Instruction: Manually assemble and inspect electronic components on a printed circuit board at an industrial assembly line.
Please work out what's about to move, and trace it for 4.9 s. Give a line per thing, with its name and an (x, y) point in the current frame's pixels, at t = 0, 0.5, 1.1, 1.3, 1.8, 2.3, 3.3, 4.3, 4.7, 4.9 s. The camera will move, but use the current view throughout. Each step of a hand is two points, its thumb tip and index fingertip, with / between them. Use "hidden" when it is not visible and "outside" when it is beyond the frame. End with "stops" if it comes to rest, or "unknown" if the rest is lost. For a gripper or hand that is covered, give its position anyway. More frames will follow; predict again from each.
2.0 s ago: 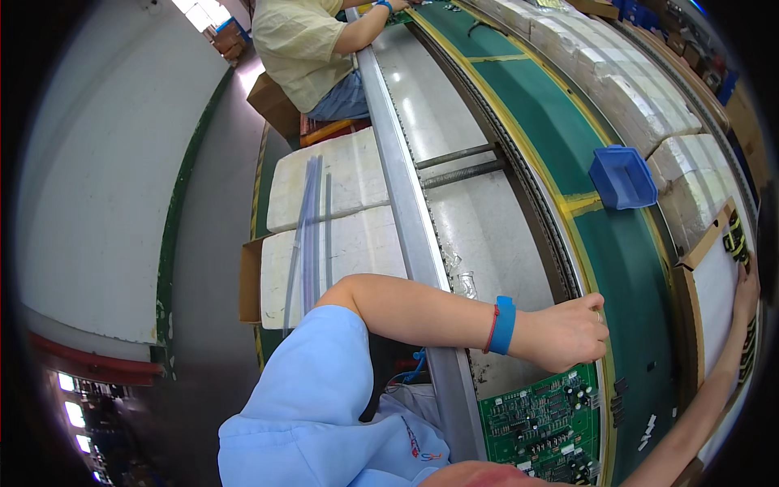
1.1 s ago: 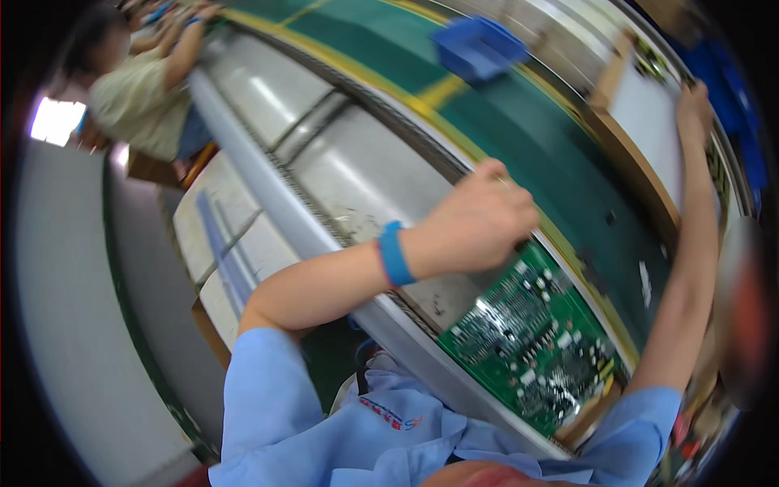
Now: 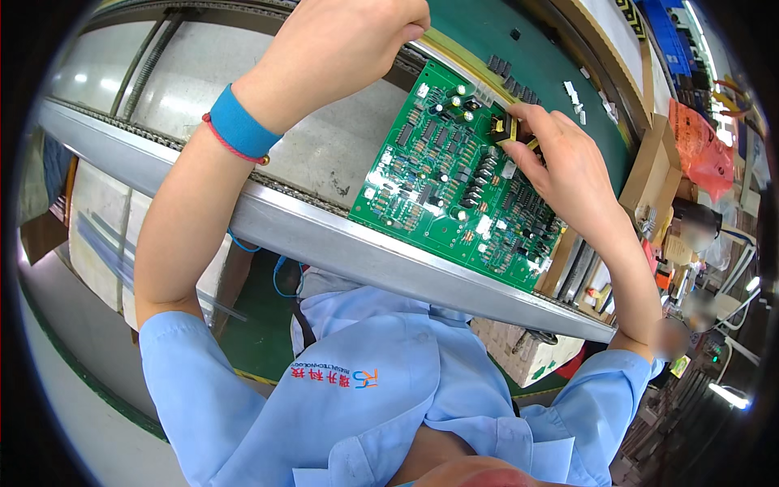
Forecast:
yellow and black transformer: (528, 134) (522, 141) (536, 281) (530, 278) stops
yellow and black transformer: hidden hidden hidden hidden hidden hidden (513, 49) (514, 106) (516, 200) (485, 230)
left hand: (419, 31)/(411, 32) (415, 36)/(405, 42) (399, 29)/(391, 27) (398, 37)/(392, 34) (408, 44)/(405, 41) (403, 72)/(409, 72) (484, 76)/(538, 38) (512, 158)/(529, 107) (495, 141)/(524, 106) (465, 63)/(458, 46)
right hand: (510, 148)/(517, 117) (507, 149)/(510, 121) (523, 289)/(535, 270) (514, 283)/(529, 266) (569, 188)/(579, 171) outside (527, 71)/(513, 1) (538, 154)/(554, 112) (524, 239)/(549, 198) (487, 260)/(512, 221)

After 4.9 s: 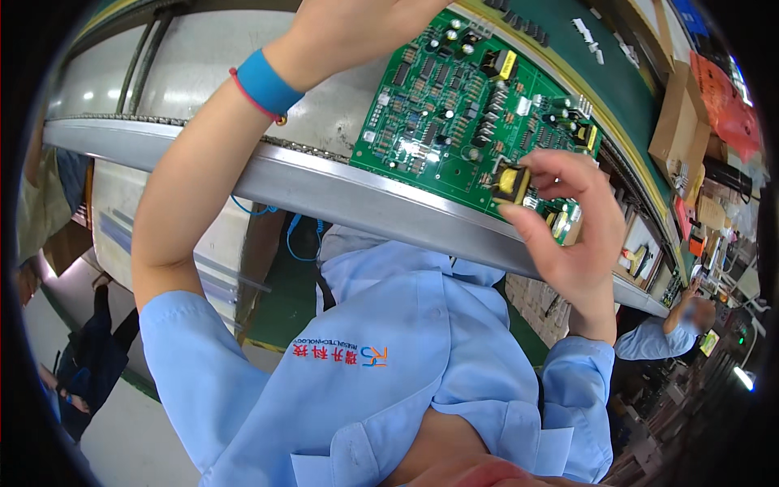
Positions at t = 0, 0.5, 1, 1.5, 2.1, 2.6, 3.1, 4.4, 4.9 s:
green printed circuit board: (477, 122) (477, 122) (477, 122) (543, 169) (572, 215) stops
yellow and black transformer: (510, 181) (475, 175) (600, 236) stops
small black IC chip: (544, 39) (544, 39) (544, 39) (552, 46) (561, 57) (566, 61) (627, 255) (607, 260) (607, 261)
left hand: outside outside (411, 28)/(355, 43) (501, 143)/(452, 123) (520, 196)/(511, 163) (429, 158)/(433, 138) (434, 136)/(445, 121) (405, 118)/(409, 104) (398, 120)/(404, 105)
right hand: (509, 204)/(530, 156) (469, 196)/(465, 155) (538, 117)/(554, 83) (536, 55)/(545, 34) (571, 70)/(573, 63) (573, 69)/(581, 72) (625, 261)/(623, 263) (610, 267)/(611, 269) (610, 267)/(611, 270)

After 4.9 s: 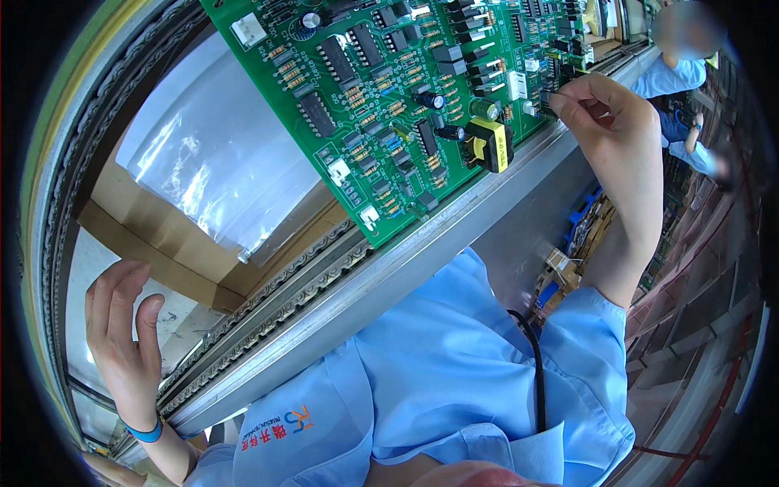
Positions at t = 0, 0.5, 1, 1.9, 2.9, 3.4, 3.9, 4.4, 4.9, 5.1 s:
small black IC chip: hidden hidden hidden hidden hidden (241, 7) (431, 183) (430, 176) stops
left hand: (150, 295)/(136, 276) (149, 295)/(138, 273) (138, 294)/(131, 273) (166, 290)/(153, 293) (165, 291)/(152, 295) (159, 303)/(147, 292) (163, 303)/(152, 285) stops
right hand: (561, 98)/(564, 98) (554, 98)/(557, 92) (604, 106)/(580, 79) unknown

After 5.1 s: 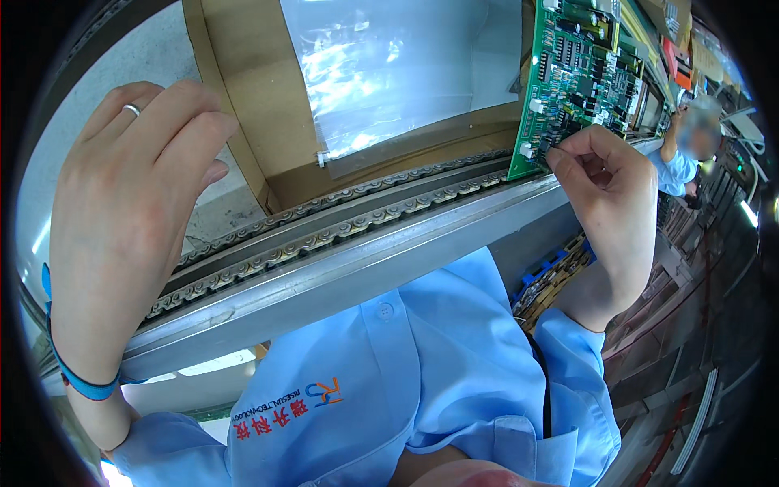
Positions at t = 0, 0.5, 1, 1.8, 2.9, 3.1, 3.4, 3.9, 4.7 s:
green printed circuit board: (584, 83) (584, 83) (584, 83) (584, 83) (593, 100) (598, 99) (620, 109) (626, 114) (626, 114)
small black IC chip: (544, 149) (539, 143) (524, 141) (596, 138) stops
left hand: (189, 173)/(206, 128) (187, 168)/(205, 126) (172, 149)/(187, 109) (154, 91)/(163, 63) (139, 66)/(145, 50) (132, 63)/(136, 49) (130, 70)/(129, 53) (131, 74)/(128, 54) (120, 81)/(119, 62)
right hand: (556, 155)/(561, 158) (557, 152)/(564, 152) (551, 180)/(550, 152) (616, 168)/(619, 163) (486, 202)/(495, 183) (494, 191)/(505, 175) (518, 166)/(541, 163) (557, 147)/(570, 153) (626, 126)/(632, 121)

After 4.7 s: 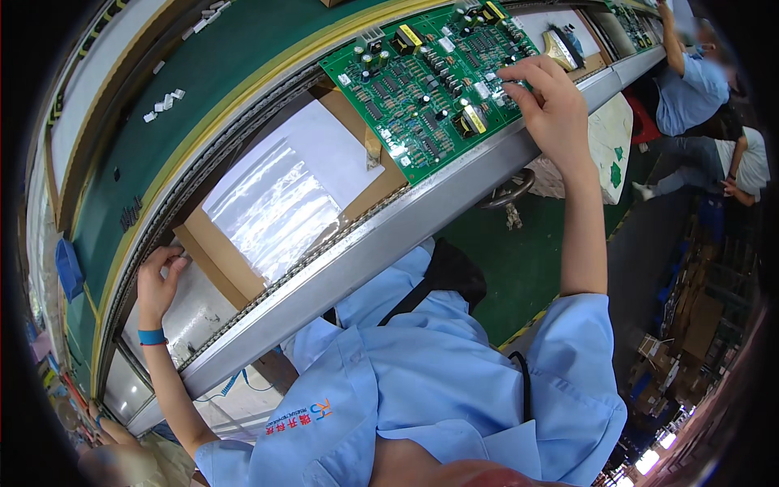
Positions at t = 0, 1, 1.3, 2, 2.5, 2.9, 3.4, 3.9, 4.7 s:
green printed circuit board: (438, 85) (438, 85) (438, 85) (438, 85) (438, 85) (438, 85) (439, 89) (452, 80) (468, 69)
right hand: (512, 84)/(508, 73) (491, 74)/(489, 68) (495, 81)/(490, 73) (500, 74)/(487, 64) (494, 76)/(490, 69) (500, 98)/(485, 82) (429, 212)/(390, 186) (437, 201)/(405, 178) (441, 177)/(427, 161)

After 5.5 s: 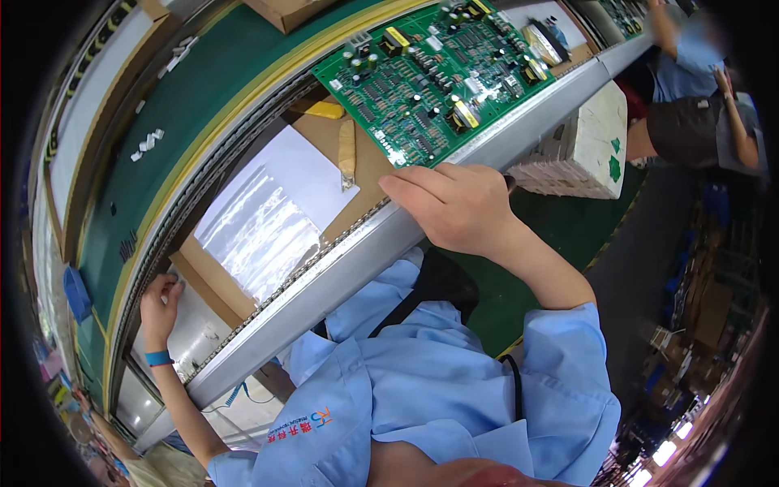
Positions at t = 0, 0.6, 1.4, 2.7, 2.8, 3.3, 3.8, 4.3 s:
green printed circuit board: (436, 80) (509, 41) (580, 21) stops
left hand: (175, 286)/(171, 279) (180, 286)/(174, 278) (180, 289)/(175, 280) (186, 286)/(180, 274) (188, 285)/(183, 274) (231, 261)/(226, 249) (212, 273)/(222, 258) (228, 281)/(227, 264)
right hand: (413, 196)/(394, 183) (485, 124)/(486, 115) (568, 66)/(570, 64) (543, 134)/(568, 109) (502, 106)/(536, 66) (215, 291)/(173, 290) (244, 231)/(240, 227) (266, 195)/(265, 189)

